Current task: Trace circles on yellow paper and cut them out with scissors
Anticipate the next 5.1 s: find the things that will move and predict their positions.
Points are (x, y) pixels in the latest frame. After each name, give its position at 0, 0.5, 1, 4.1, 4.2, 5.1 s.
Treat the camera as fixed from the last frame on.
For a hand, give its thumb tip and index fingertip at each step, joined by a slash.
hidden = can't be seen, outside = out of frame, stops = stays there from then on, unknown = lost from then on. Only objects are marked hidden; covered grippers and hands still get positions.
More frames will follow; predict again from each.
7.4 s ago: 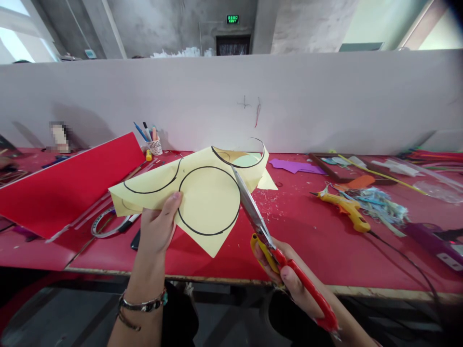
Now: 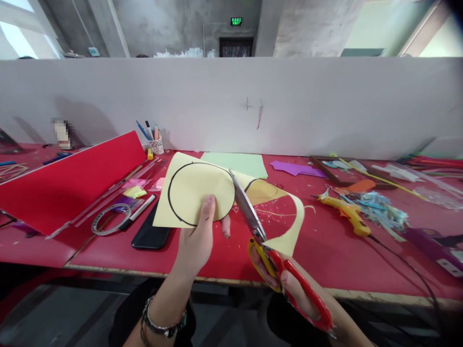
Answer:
yellow paper sheet with traced circles: (211, 187) (222, 184) (219, 185) (223, 185) (223, 185) (217, 184)
left hand: (213, 195)/(221, 226) (222, 197)/(229, 228) (219, 197)/(221, 235) (222, 200)/(219, 238) (222, 200)/(221, 238) (215, 200)/(211, 236)
right hand: (280, 276)/(260, 271) (280, 269)/(256, 269) (273, 262)/(268, 266) (277, 265)/(260, 262) (279, 265)/(262, 266) (286, 276)/(264, 264)

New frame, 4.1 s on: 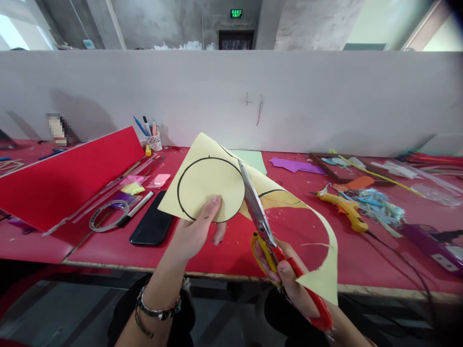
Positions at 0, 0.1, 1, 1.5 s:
right hand: (275, 261)/(258, 258) (277, 260)/(260, 261) (284, 271)/(262, 260) (285, 266)/(270, 263)

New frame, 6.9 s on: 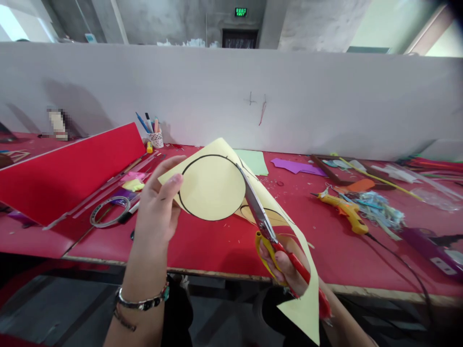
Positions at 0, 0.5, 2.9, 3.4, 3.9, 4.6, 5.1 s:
yellow paper sheet with traced circles: (220, 181) (226, 177) (200, 147) (249, 142) (271, 173) (251, 176) (251, 179)
scissors with red and yellow handles: (270, 234) (267, 234) (282, 330) (316, 227) (291, 224) (294, 228) (293, 224)
left hand: (182, 171)/(184, 160) (219, 181)/(217, 180) (206, 122)/(203, 125) (266, 97)/(250, 111) (276, 102)/(265, 122) (251, 109)/(249, 114) (259, 116)/(247, 126)
right hand: (275, 252)/(266, 261) (271, 251)/(272, 261) outside (360, 244)/(298, 264) (318, 237)/(289, 260) (337, 241)/(297, 269) (336, 234)/(295, 266)

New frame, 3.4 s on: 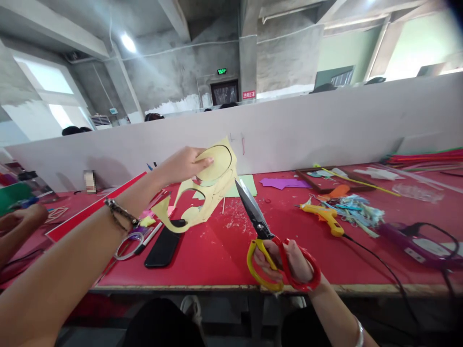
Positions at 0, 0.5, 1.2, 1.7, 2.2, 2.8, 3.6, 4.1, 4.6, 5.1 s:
yellow paper sheet with traced circles: (212, 183) (222, 201) (217, 203) (217, 206) (213, 205) (210, 207) (212, 210) (217, 209) stops
scissors with red and yellow handles: (263, 231) (252, 233) (251, 235) (250, 231) (244, 233) (240, 235) stops
left hand: (213, 161)/(211, 165) (213, 166)/(215, 173) (207, 167)/(211, 167) (211, 171)/(211, 174) (215, 163)/(211, 174) (206, 170)/(209, 169) (198, 178)/(204, 178) (200, 188)/(210, 187) (206, 196)/(211, 197) (206, 195)/(212, 203)
right hand: (286, 238)/(257, 261) (269, 239)/(255, 261) (276, 239)/(256, 265) (273, 234)/(254, 262) (268, 235)/(246, 263) (264, 236)/(242, 267) (266, 238)/(243, 264) (268, 240)/(240, 268) (260, 238)/(240, 265) (253, 237)/(239, 262)

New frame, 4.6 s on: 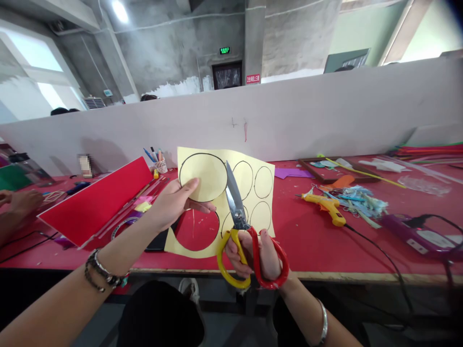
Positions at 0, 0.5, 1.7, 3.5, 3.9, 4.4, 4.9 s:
left hand: (204, 179)/(210, 182) (204, 178)/(210, 188) (198, 174)/(195, 190) unknown
right hand: (262, 225)/(239, 252) (254, 224)/(238, 249) (251, 226)/(238, 249) (251, 222)/(239, 242) stops

